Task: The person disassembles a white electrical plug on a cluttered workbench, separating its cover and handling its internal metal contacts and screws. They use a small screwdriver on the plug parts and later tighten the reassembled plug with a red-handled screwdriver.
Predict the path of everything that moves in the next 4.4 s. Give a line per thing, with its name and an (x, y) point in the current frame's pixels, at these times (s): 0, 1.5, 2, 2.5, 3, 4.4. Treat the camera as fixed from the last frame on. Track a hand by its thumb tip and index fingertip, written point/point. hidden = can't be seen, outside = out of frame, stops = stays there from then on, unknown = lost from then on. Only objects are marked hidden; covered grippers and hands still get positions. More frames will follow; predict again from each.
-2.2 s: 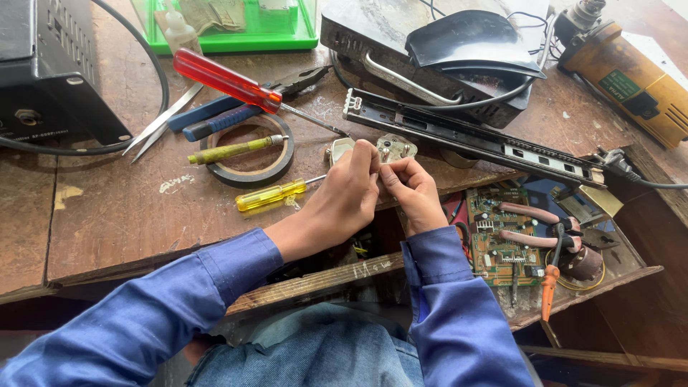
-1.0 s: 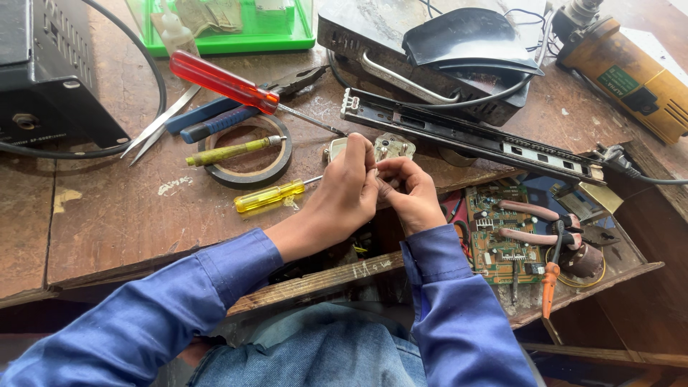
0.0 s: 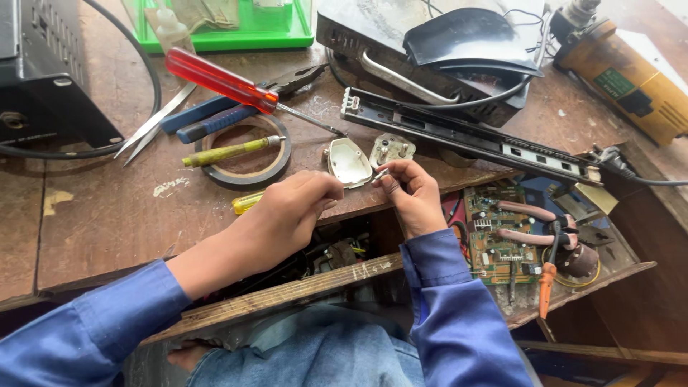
left hand: (321, 204)/(335, 190) (363, 177)/(371, 166) (352, 175)/(364, 167) (354, 178)/(363, 168) (356, 182)/(365, 170) (359, 180)/(361, 174)

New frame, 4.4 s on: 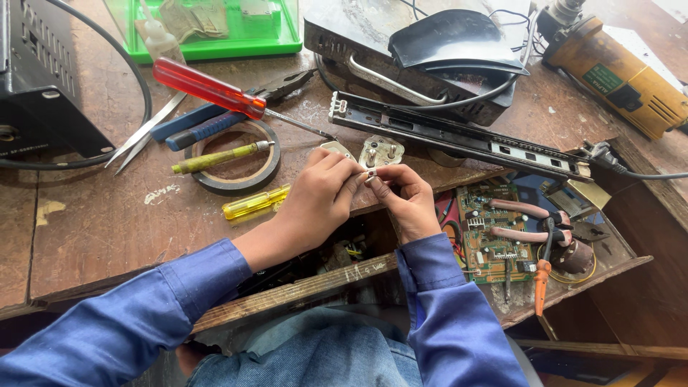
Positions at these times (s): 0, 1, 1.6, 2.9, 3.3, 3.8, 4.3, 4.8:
white plug base with pins: (381, 153) (381, 153) (381, 153) (377, 155) (377, 153) (379, 155) (380, 161) (380, 166)
small metal plug pin: (370, 175) (367, 177) (371, 176) (355, 171) (351, 163) hidden hidden hidden
left hand: (358, 180)/(360, 174) (358, 186)/(357, 181) (358, 188)/(362, 172) (357, 174)/(344, 164) (351, 166)/(338, 158) (362, 179)/(350, 175) (351, 174)/(343, 174) (346, 181)/(347, 175)
right hand: (373, 183)/(375, 172) (373, 187)/(375, 172) (374, 180)/(374, 175) (392, 155)/(408, 148) (378, 151)/(399, 147) (386, 148)/(401, 149) (392, 149)/(397, 150) (390, 150)/(387, 161)

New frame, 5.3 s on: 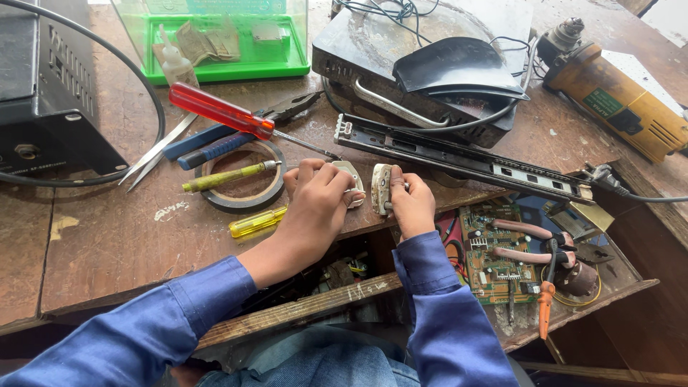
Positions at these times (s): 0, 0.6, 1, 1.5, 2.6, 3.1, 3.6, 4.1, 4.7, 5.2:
left hand: (353, 195)/(354, 189) (357, 189)/(355, 187) (362, 187)/(357, 184) (354, 193)/(353, 187) (311, 152)/(312, 150) (324, 173)/(324, 171) (363, 183)/(370, 177) (355, 192)/(370, 186) stops
right hand: (393, 169)/(389, 183) (389, 170)/(391, 183) (390, 170)/(390, 183) (390, 167)/(389, 177) (384, 172)/(388, 184) (380, 174)/(385, 183) (381, 181)/(384, 185) (377, 185)/(383, 187) stops

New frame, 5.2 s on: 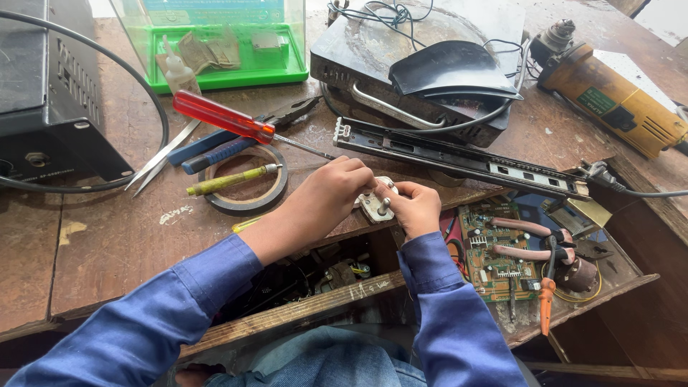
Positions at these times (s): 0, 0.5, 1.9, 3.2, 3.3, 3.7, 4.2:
left hand: (357, 193)/(369, 184) (353, 195)/(366, 189) (349, 193)/(369, 187) (358, 187)/(367, 177) (359, 187)/(368, 177) (367, 184)/(367, 175) (361, 180)/(362, 167)
right hand: (378, 187)/(384, 187) (377, 186)/(384, 189) (394, 205)/(398, 165) (364, 222)/(379, 173) (365, 221)/(381, 172) (364, 220)/(380, 173) (359, 217)/(373, 175)

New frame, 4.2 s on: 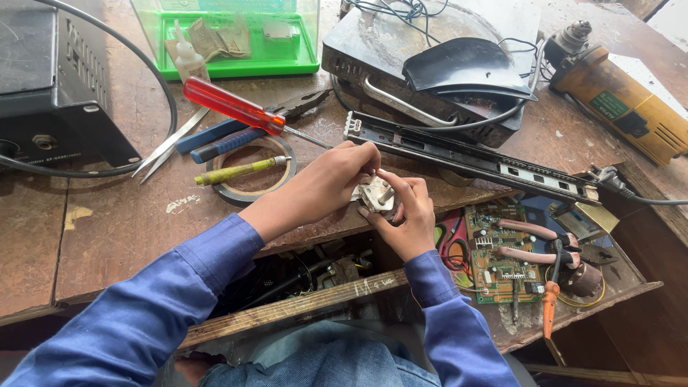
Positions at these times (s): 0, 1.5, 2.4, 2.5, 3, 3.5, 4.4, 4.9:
white plug base with pins: (377, 193) (380, 187) (377, 177) (378, 177) (378, 174) (386, 168) (393, 172) (398, 173)
left hand: (368, 178)/(370, 165) (376, 168)/(381, 149) (339, 208)/(356, 197) (341, 214)/(356, 199) (322, 177)/(331, 170) (329, 182)/(334, 179) (379, 159)/(378, 155) (383, 171)/(390, 148)
right hand: (363, 214)/(380, 173) (370, 204)/(393, 155) (385, 188)/(378, 166) (386, 189)/(377, 165) (387, 187)/(380, 164) (392, 175)/(394, 159) stops

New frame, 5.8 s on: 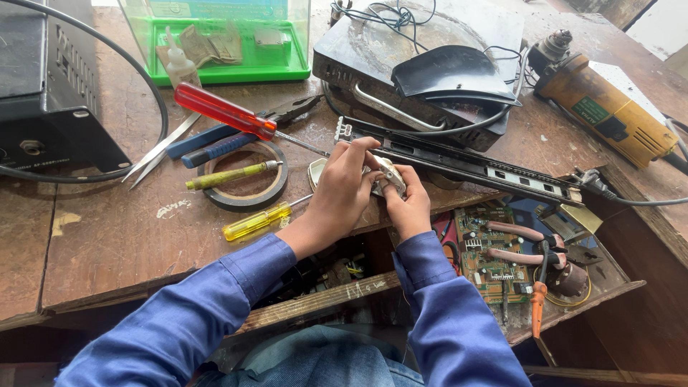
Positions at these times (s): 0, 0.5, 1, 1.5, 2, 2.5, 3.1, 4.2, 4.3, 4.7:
white plug base with pins: (389, 176) (388, 177) (385, 179) (377, 180) (376, 185) stops
left hand: (373, 172)/(376, 143) (372, 175)/(375, 145) (370, 177)/(373, 147) (367, 184)/(371, 151) (355, 188)/(377, 155) (357, 186)/(373, 167) (352, 192)/(373, 169) (348, 195)/(366, 174) stops
right hand: (384, 182)/(388, 169) (381, 182)/(389, 172) (381, 183)/(387, 173) (380, 192)/(382, 177) (380, 197)/(379, 178) (382, 202)/(379, 173) (383, 199)/(379, 172) (360, 207)/(372, 173) (361, 205)/(373, 176) (367, 202)/(373, 183)

